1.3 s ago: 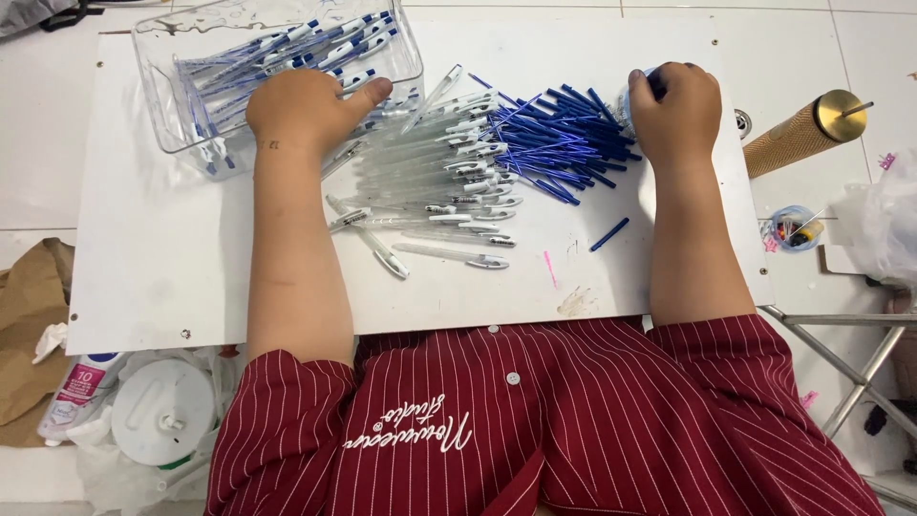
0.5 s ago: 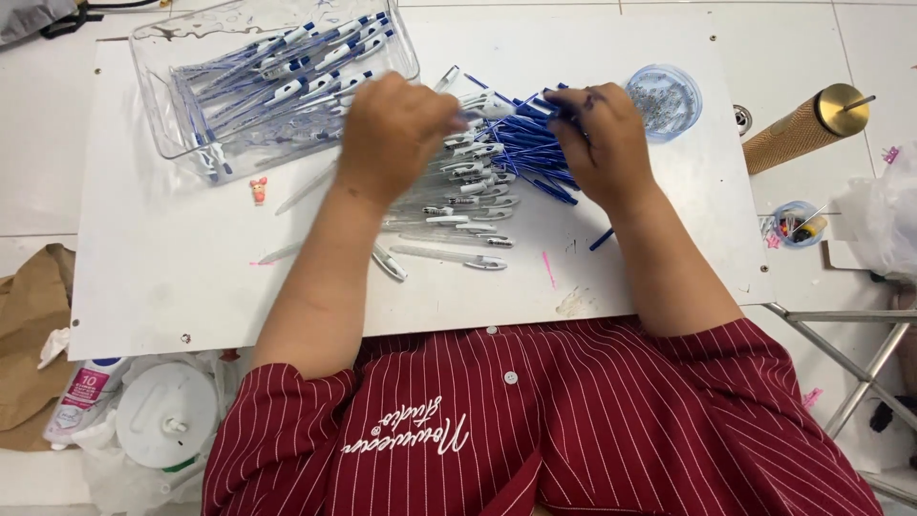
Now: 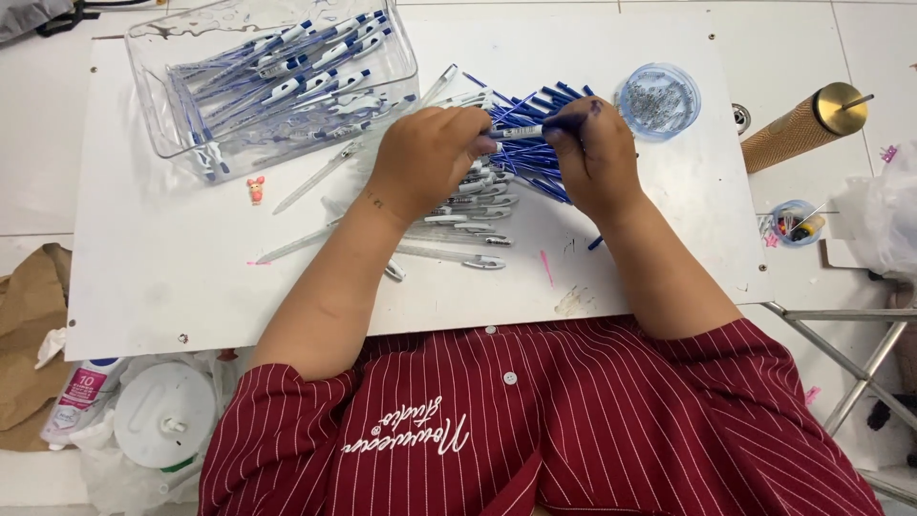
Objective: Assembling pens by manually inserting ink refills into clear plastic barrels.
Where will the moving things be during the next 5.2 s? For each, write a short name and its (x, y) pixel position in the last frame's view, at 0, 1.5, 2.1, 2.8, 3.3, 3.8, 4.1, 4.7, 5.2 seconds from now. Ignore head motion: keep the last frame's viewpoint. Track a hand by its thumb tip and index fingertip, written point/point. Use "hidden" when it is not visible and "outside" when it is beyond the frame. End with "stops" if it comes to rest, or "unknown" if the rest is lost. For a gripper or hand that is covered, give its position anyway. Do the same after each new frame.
clear pen with white clip: (499, 135) (493, 132) (478, 115) (480, 121) (473, 100) (456, 104) (475, 131) hidden hidden
left hand: (495, 144)/(483, 132) (493, 153)/(521, 131) (478, 127)/(502, 116) (472, 134)/(504, 130) (468, 123)/(494, 113) (512, 146)/(524, 160) (490, 140)/(504, 125) (370, 71)/(321, 89) (386, 102)/(333, 119)
right hand: (556, 131)/(554, 127) (551, 113)/(560, 151) (543, 113)/(537, 118) (532, 128)/(539, 155) (536, 124)/(532, 105) (545, 110)/(518, 162) (563, 93)/(566, 135) (629, 77)/(639, 80) (619, 78)/(630, 88)

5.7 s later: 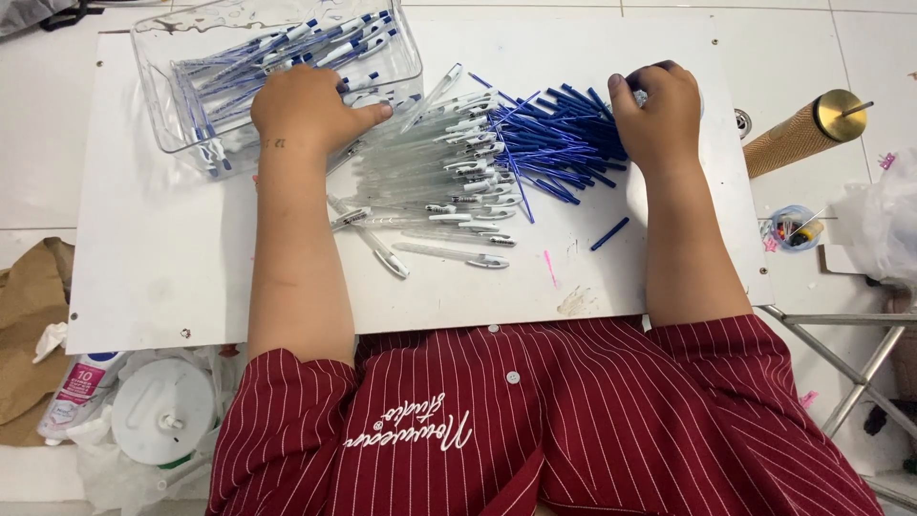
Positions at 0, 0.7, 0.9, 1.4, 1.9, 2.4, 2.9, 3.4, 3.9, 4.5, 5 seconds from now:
clear pen with white clip: hidden (355, 83) (319, 62) (378, 120) (438, 178) (479, 106) (517, 148) (513, 159) (479, 129) (499, 141) (484, 135)
left hand: (391, 111)/(333, 91) (392, 92)/(337, 115) (351, 30)/(316, 64) (425, 182)/(403, 161) (377, 126)/(420, 119) (493, 123)/(490, 79) (516, 165)/(527, 132) (509, 169)/(520, 154) (476, 131)/(506, 89) (493, 138)/(496, 139) (485, 136)/(516, 140)
right hand: (619, 79)/(626, 86) (621, 77)/(626, 88) (641, 60)/(642, 70) (545, 125)/(548, 118) (472, 230)/(468, 224) (542, 139)/(533, 120) (556, 135)/(550, 125) (546, 143)/(537, 164) (619, 86)/(607, 94) (558, 114)/(533, 119) (529, 143)/(520, 154)

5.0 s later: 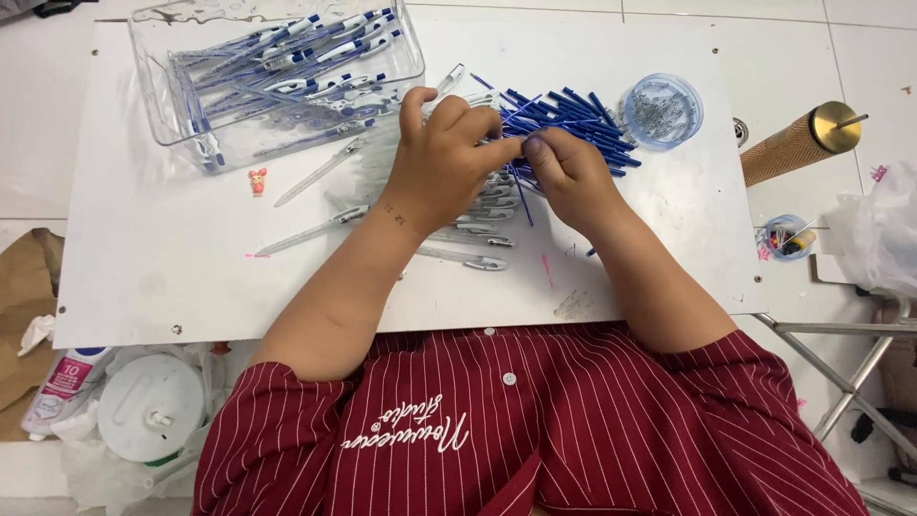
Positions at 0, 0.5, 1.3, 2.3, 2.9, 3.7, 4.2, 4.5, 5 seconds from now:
clear pen with white clip: (487, 136) (470, 103) (480, 116) hidden hidden hidden hidden hidden hidden
clear pen with white clip: hidden hidden hidden hidden hidden (434, 89) (508, 138) stops
left hand: (488, 138)/(519, 142) (451, 117)/(501, 104) (500, 127)/(517, 135) (443, 81)/(430, 53) (379, 76)/(327, 135) (461, 97)/(432, 70) (499, 143)/(531, 118) (497, 143)/(530, 119) (503, 152)/(533, 127)
right hand: (531, 146)/(521, 156) (563, 122)/(551, 124) (561, 115)/(540, 127) (652, 69)/(653, 85) (631, 81)/(637, 95) (556, 120)/(565, 85) (531, 151)/(526, 150) (537, 139)/(536, 134) (542, 143)/(536, 163)

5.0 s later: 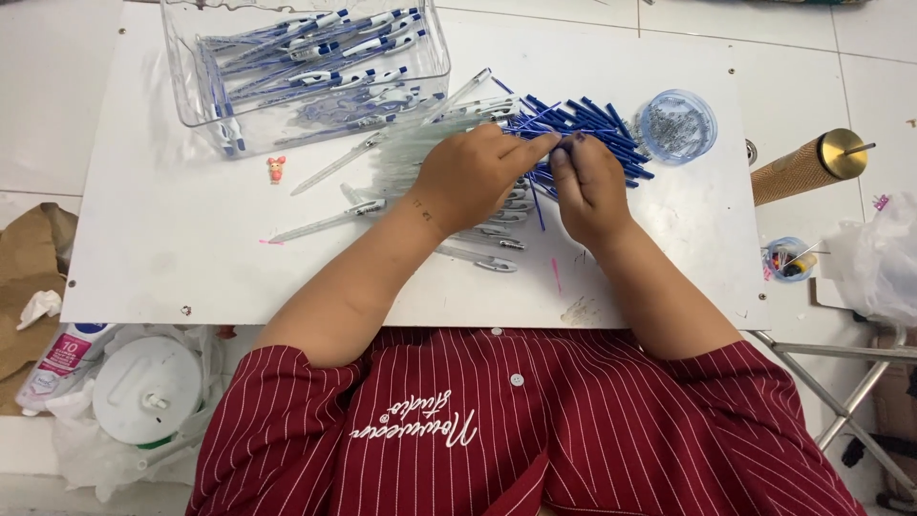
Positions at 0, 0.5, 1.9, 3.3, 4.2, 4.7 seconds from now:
clear pen with white clip: (530, 149) (509, 136) (478, 101) (483, 110) hidden hidden
left hand: (522, 157)/(555, 135) (511, 139)/(550, 118) (485, 113)/(514, 103) (476, 126)/(494, 121) (415, 94)/(349, 115) (421, 97)/(348, 108)
right hand: (562, 150)/(554, 169) (639, 108)/(617, 144) (647, 104)/(628, 106) (641, 108)/(635, 94) (653, 103)/(662, 110) (642, 109)/(655, 111)

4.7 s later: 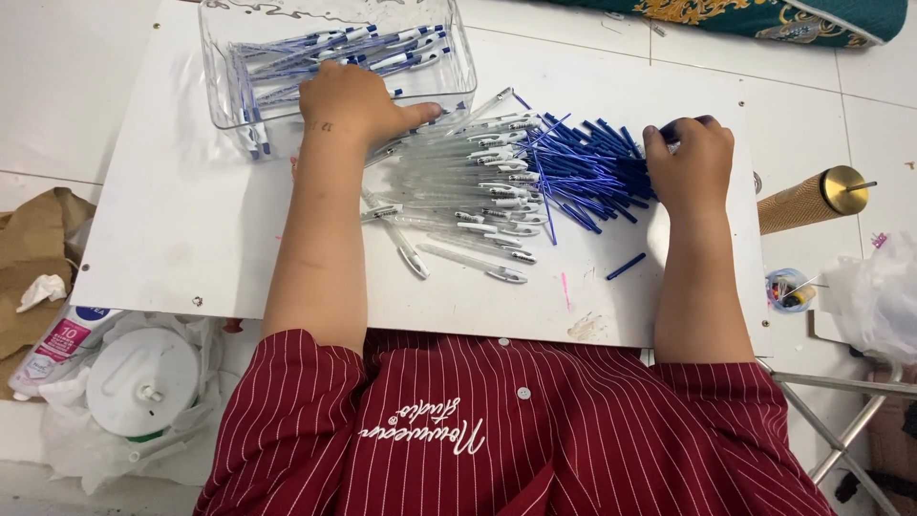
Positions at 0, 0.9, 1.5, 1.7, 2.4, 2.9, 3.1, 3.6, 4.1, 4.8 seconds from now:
clear pen with white clip: hidden (530, 152) (552, 167) (530, 151) (536, 147) (522, 130) (524, 124) (520, 140) (504, 119) (499, 98)
left hand: (440, 109)/(369, 115) (543, 158)/(503, 138) (550, 165)/(564, 157) (526, 155)/(558, 142) (525, 152)/(560, 147) (518, 135)/(537, 124) (522, 140)/(534, 134) (538, 161)/(554, 171) (543, 152)/(557, 158) (542, 157)/(552, 159)
right hand: (651, 133)/(664, 136) (573, 163)/(564, 148) (586, 161)/(570, 186) (611, 144)/(596, 173) (578, 159)/(572, 161) (611, 157)/(605, 154) (603, 141)/(609, 139) (574, 155)/(546, 173) (566, 165)/(547, 163) (554, 175)/(545, 169)

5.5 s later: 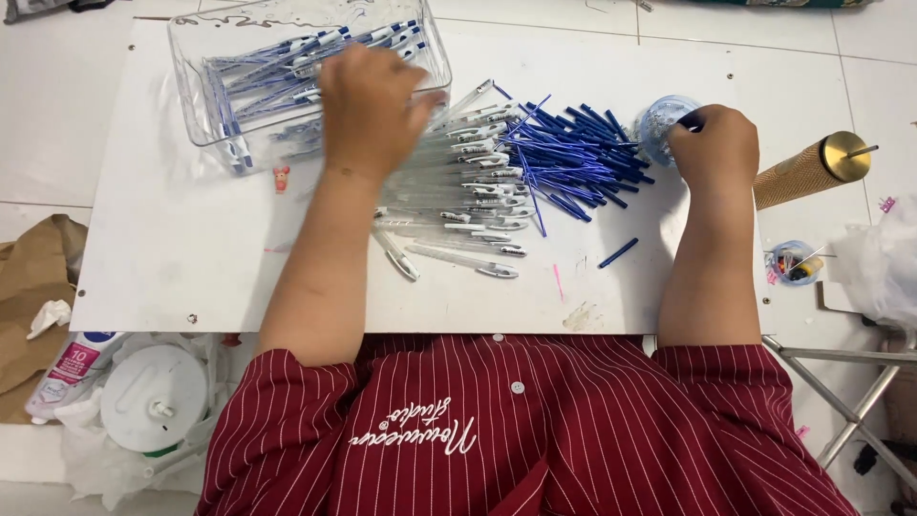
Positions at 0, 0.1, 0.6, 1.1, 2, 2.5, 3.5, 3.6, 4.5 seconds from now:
clear pen with white clip: hidden hidden (385, 112) (404, 89) (533, 163) (501, 147) (509, 150) (507, 151) (494, 147)
left hand: (443, 92)/(427, 74) (408, 72)/(376, 57) (398, 130)/(368, 127) (417, 73)/(418, 62) (529, 170)/(542, 153) (509, 150)/(527, 133) (522, 166)/(533, 158) (520, 164)/(532, 160) (514, 152)/(517, 164)
right hand: (684, 131)/(688, 124) (686, 130)/(693, 120) (682, 113)/(688, 114) (628, 113)/(630, 95) (557, 156)/(554, 176) (590, 137)/(582, 126) (536, 172)/(530, 164) stops

